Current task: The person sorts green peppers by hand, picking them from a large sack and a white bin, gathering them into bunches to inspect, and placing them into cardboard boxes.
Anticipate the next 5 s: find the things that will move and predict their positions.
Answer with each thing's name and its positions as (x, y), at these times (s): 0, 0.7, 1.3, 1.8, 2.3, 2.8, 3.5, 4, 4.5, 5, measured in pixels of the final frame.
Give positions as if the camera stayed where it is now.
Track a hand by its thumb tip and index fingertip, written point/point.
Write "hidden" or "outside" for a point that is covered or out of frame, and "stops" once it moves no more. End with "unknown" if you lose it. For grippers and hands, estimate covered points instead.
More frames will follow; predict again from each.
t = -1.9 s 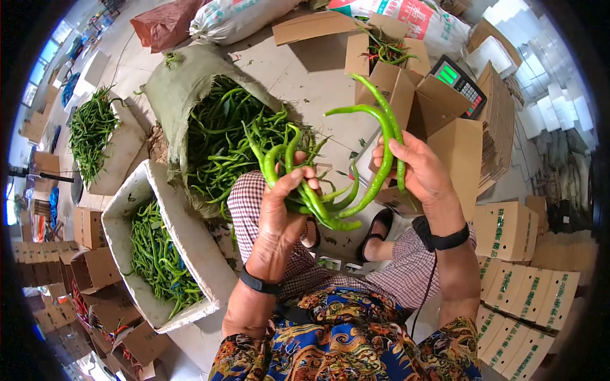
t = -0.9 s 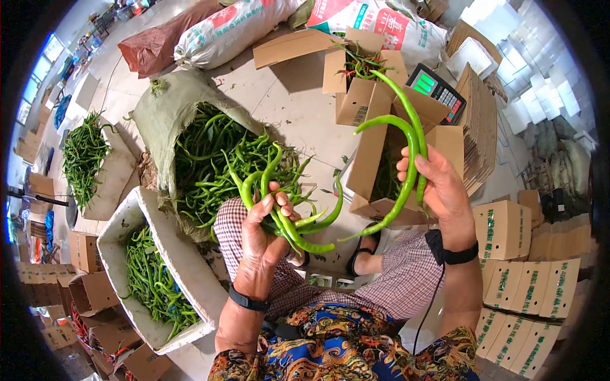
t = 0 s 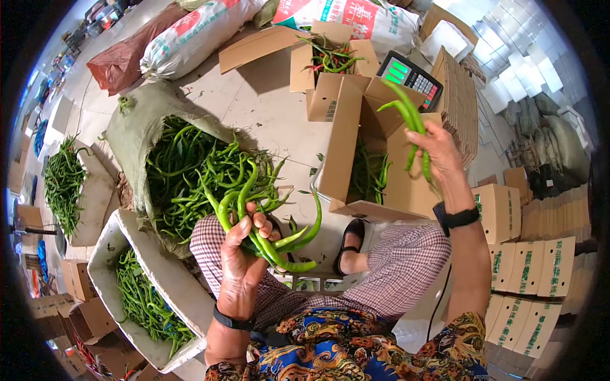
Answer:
pair of long green peppers: (415, 124) (395, 144) (380, 170) (373, 158) hidden hidden hidden hidden hidden hidden
bunch of green peppers: (253, 229) (283, 211) (292, 213) (299, 212) (300, 203) (302, 203) (304, 203) (305, 202) (301, 206) (284, 213)
slender curved green pepper: (314, 230) (331, 216) (340, 221) (344, 219) (346, 211) (346, 214) (347, 215) (348, 214) (344, 212) (341, 214)
left hand: (244, 222)/(251, 206) (276, 201)/(280, 192) (286, 203)/(289, 196) (293, 200)/(295, 193) (296, 196)/(296, 191) (301, 198)/(300, 193) (303, 198)/(299, 194) (303, 198)/(301, 194) (296, 200)/(297, 193) (281, 213)/(288, 198)
right hand: (409, 133)/(410, 128) (392, 135)/(394, 132) (366, 173)/(379, 180) (369, 152)/(366, 151) (363, 156)/(365, 160) (357, 166)/(355, 165) (370, 161)/(369, 153) (359, 154)/(358, 148) (375, 157)/(374, 152) (357, 179)/(355, 171)

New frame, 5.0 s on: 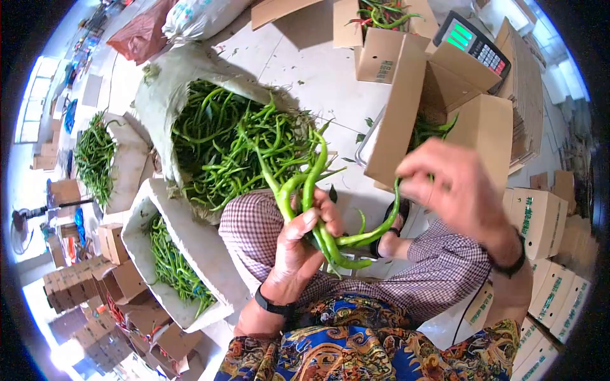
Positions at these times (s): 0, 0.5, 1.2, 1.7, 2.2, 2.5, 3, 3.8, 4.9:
bunch of green peppers: (313, 215) (299, 238) (329, 259) (312, 255) (257, 260) (281, 253) (283, 262) (299, 250) (435, 225)
bent green pepper: hidden (366, 263) (380, 193) (216, 320) (149, 356) hidden hidden hidden hidden
slender curved green pepper: (384, 225) (378, 230) (370, 237) (348, 211) hidden hidden hidden hidden hidden
left hand: (308, 219)/(321, 194) (310, 233)/(317, 215) (349, 271)/(351, 249) (332, 276)/(339, 248) (233, 240)/(263, 228) (257, 235)/(287, 224) (262, 236)/(308, 236) (278, 223)/(298, 213) (218, 266)/(226, 250)
right hand: (412, 188)/(411, 176) (356, 243)/(346, 235) (379, 205)/(366, 188) (341, 234)/(342, 224) (237, 304)/(228, 270) (308, 281)/(307, 243) (319, 239)/(314, 211) (329, 275)/(324, 253) (448, 244)/(427, 219)

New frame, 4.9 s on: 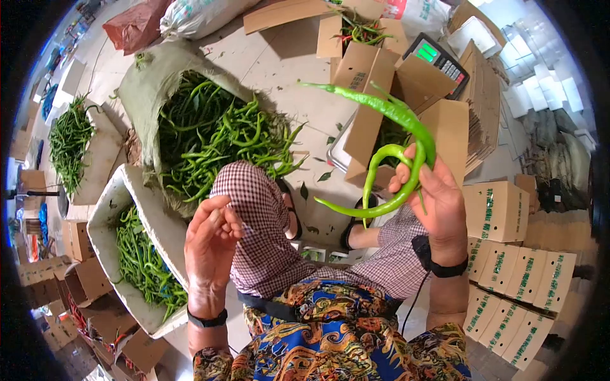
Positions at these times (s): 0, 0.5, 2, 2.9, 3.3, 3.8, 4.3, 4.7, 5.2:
bunch of green peppers: (415, 152) (451, 124) hidden hidden hidden hidden hidden hidden hidden
bunch of long green peppers: hidden hidden hidden hidden hidden (222, 143) (225, 141) (215, 144) (164, 112)
left hand: (214, 213)/(225, 197) (190, 208)/(198, 197) (163, 261)/(162, 251) (199, 172)/(195, 152) (210, 164)/(202, 147) (218, 163)/(216, 148) (225, 156)/(223, 138) (210, 163)/(209, 150) (171, 133)/(174, 120)
right hand: (427, 165)/(407, 150) (453, 146)/(453, 129) unknown

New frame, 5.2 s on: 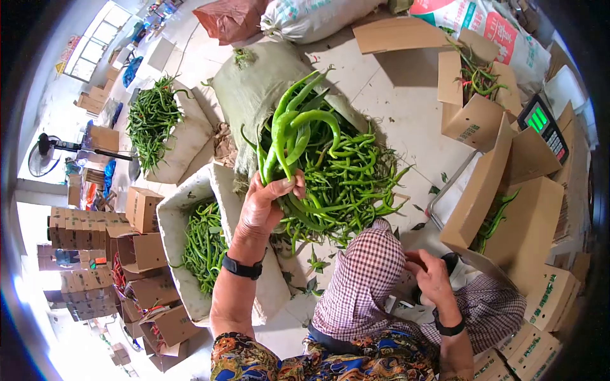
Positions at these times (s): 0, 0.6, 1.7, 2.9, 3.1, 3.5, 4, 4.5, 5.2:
bunch of long green peppers: (286, 152) (284, 161) (381, 260) (408, 283) (410, 285) (396, 275) (385, 270) (392, 281) (396, 288)
curled green peppers: (310, 119) (302, 2) (412, 182) (426, 265) (428, 270) (441, 277) (449, 286) (560, 249) hidden
long wavy green pepper: hidden hidden hidden hidden hidden hidden (374, 219) (382, 225) (490, 279)
left hand: (294, 181)/(296, 161) (283, 199)/(315, 112) (389, 284)/(396, 237) (414, 315)/(415, 282) (417, 307)/(405, 265) (406, 287)/(407, 265) (392, 274)/(399, 256) (382, 282)/(405, 269) (396, 274)/(411, 264)
right hand: (410, 266)/(409, 255) (384, 275)/(397, 231) (533, 222)/(534, 205) (437, 304)/(433, 282) (417, 303)/(419, 264) (446, 274)/(441, 256) (453, 288)/(445, 274) (555, 257)/(560, 223) (493, 289)/(480, 279)

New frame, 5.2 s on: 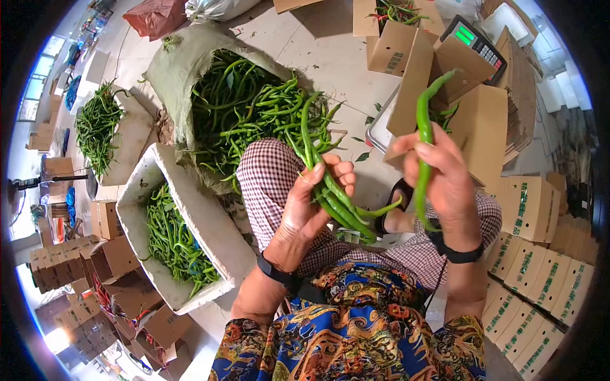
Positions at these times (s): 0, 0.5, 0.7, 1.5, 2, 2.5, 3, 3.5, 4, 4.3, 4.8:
bunch of long green peppers: (324, 181) (346, 186) (345, 182) (333, 196) (353, 187) (347, 181) (343, 188) (355, 184) (158, 241) hidden hidden
long wavy green pepper: (425, 143) (387, 161) (376, 168) (436, 111) hidden hidden hidden hidden hidden hidden hidden
pair of slender green peppers: hidden hidden hidden (356, 215) (365, 192) (393, 178) (410, 172) (401, 183) (467, 122) hidden hidden
left hand: (318, 165)/(335, 157) (356, 183)/(365, 171) (365, 180)/(368, 168) (315, 153)/(342, 145) (348, 184)/(355, 149) (344, 172)/(359, 166) (349, 176)/(357, 160) (375, 167)/(384, 170) (169, 243)/(168, 241) (207, 222)/(203, 213) (273, 134)/(269, 118)
right hand: (427, 143)/(409, 141) (382, 178)/(383, 170) (359, 193)/(360, 176) (425, 164)/(435, 136) (375, 220)/(373, 187) (400, 197)/(383, 178) (423, 184)/(406, 171) (408, 197)/(391, 185) (479, 132)/(469, 121) (440, 142)/(434, 132) (358, 195)/(356, 191)

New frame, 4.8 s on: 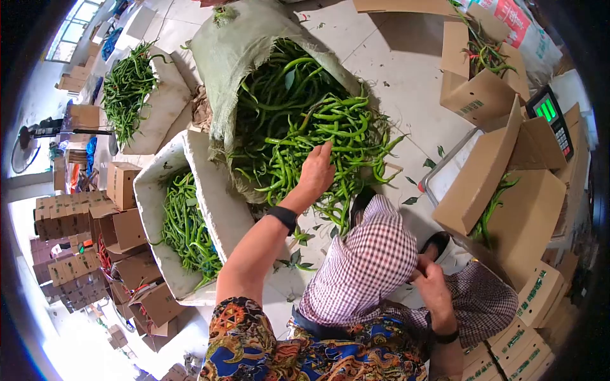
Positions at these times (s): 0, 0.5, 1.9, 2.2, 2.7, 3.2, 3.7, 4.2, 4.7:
red-tipped green pepper: (305, 124) (305, 124) (407, 150) (414, 141) (506, 62) hidden hidden hidden hidden
left hand: (330, 164)/(330, 143) (293, 144)/(293, 138) (367, 183)/(369, 199) (357, 148)/(365, 168) (315, 260)/(315, 257) (318, 147)/(325, 118) (315, 135)/(333, 105) (330, 129)/(340, 107) (331, 131)/(345, 118)
right hand: (406, 269)/(404, 260) (398, 254)/(393, 250) (412, 156)/(394, 151) (396, 157)/(382, 152) (531, 68)/(524, 65) (428, 272)/(421, 260) (419, 282)/(414, 279) (409, 257)/(403, 257) (409, 252)/(404, 251)

